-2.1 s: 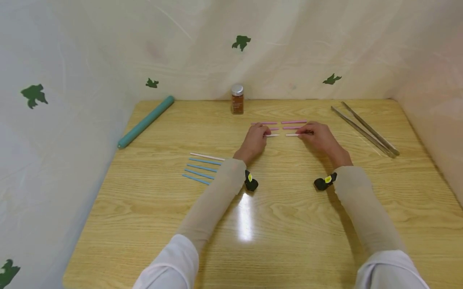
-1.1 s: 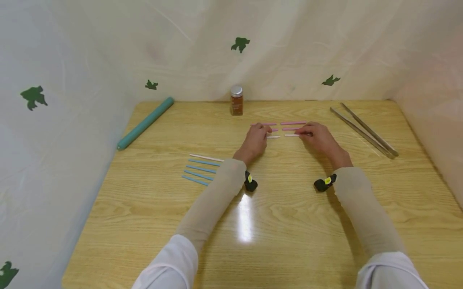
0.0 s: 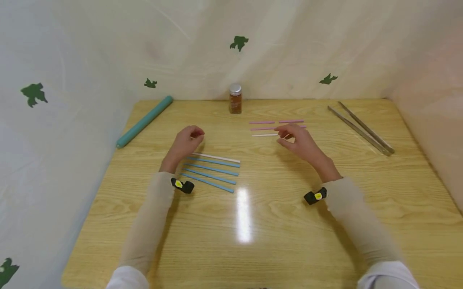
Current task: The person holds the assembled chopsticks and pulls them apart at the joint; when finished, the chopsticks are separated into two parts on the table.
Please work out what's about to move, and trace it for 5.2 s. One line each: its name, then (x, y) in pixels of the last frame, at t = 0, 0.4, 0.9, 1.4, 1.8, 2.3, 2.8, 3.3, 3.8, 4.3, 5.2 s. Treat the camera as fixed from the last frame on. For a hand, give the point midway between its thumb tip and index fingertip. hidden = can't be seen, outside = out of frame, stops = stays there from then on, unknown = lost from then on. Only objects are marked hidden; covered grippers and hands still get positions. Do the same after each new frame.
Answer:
white chopstick half: (203, 155) (203, 155) (203, 155) (201, 155) (201, 155) (206, 149) (215, 145) (220, 145) (223, 146) (224, 146) (197, 137)
white chopstick half: (228, 160) (228, 160) (228, 160) (223, 160) (222, 159) (229, 152) (237, 147) (241, 148) (242, 147) (245, 147) (298, 131)
left hand: (205, 135) (197, 144) (199, 151) (201, 153) (201, 153) (203, 147) (218, 145) (226, 146) (230, 147) (233, 147) unknown
right hand: (277, 135) (254, 145) (238, 155) (235, 160) (235, 161) (241, 153) (248, 147) (241, 148) (240, 149) (242, 149) (293, 133)

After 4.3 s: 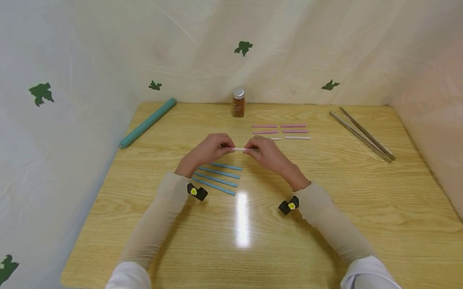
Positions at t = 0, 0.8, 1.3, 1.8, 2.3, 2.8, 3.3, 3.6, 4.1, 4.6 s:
white chopstick half: (227, 149) (202, 139) (186, 133) (208, 131) (234, 138) (258, 145) (266, 147) (268, 147) stops
white chopstick half: (250, 150) (302, 136) (307, 138) (314, 141) (313, 143) (307, 144) (302, 144) stops
right hand: (245, 152) (296, 137) (305, 139) (313, 141) (313, 143) (307, 145) (302, 144) stops

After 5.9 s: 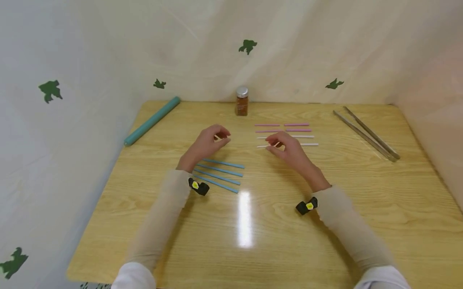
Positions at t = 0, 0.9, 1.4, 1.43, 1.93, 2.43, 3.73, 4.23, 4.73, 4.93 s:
blue chopstick half: (208, 161) (208, 161) (206, 161) (206, 161) (216, 154) (228, 152) (181, 136) (214, 138) (251, 149) (259, 152)
blue chopstick half: (231, 165) (231, 165) (230, 166) (230, 166) (240, 155) (250, 155) (302, 140) (310, 141) (320, 149) (320, 151)
left hand: (231, 137) (205, 156) (206, 159) (206, 159) (214, 153) (231, 152) (191, 137) (220, 139) (256, 148) (263, 152)
right hand: (268, 145) (239, 164) (239, 167) (239, 167) (246, 156) (246, 155) (294, 142) (305, 141) (316, 149) (314, 151)

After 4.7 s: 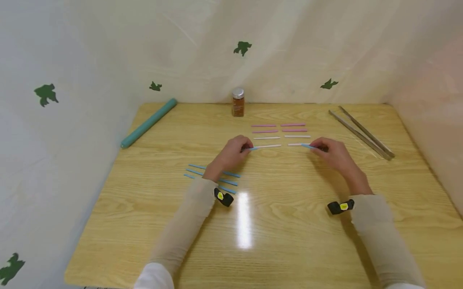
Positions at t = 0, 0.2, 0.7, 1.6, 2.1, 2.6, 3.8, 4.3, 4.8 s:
blue chopstick half: (247, 149) (254, 153) (265, 156) stops
blue chopstick half: (314, 149) (314, 150) (304, 154) stops
left hand: (252, 149) (259, 152) (269, 155) (275, 154) (274, 153) (256, 146) (202, 157) (201, 165) (202, 167)
right hand: (312, 149) (310, 151) (301, 154) (300, 153) (300, 153) (290, 148) (236, 167) (231, 173) (232, 175)

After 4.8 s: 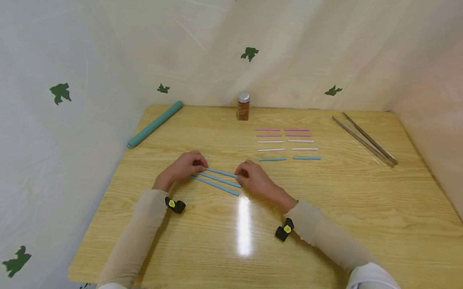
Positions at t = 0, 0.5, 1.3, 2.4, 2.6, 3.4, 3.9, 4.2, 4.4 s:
blue chopstick half: (207, 169) (215, 164) (230, 157) (235, 154) (236, 154) (215, 145) (202, 140) (226, 152) (238, 158)
blue chopstick half: (231, 175) (240, 166) (253, 160) (260, 155) (262, 155) (296, 148) (317, 144) (321, 156) (321, 162)
left hand: (207, 168) (212, 163) (234, 159) (242, 155) (242, 154) unknown
right hand: (236, 177) (244, 167) (247, 161) (255, 158) (257, 157) unknown

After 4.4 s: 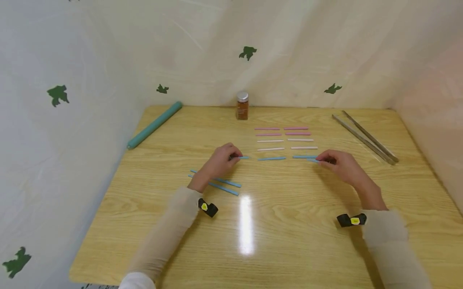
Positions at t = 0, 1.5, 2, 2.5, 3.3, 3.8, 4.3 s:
blue chopstick half: (237, 158) (274, 168) stops
blue chopstick half: (320, 161) (311, 166) stops
left hand: (242, 158) (275, 167) (273, 165) (250, 152) (204, 155) (203, 168) (203, 172)
right hand: (318, 161) (309, 167) (308, 165) (292, 157) (247, 163) (235, 176) (234, 184)

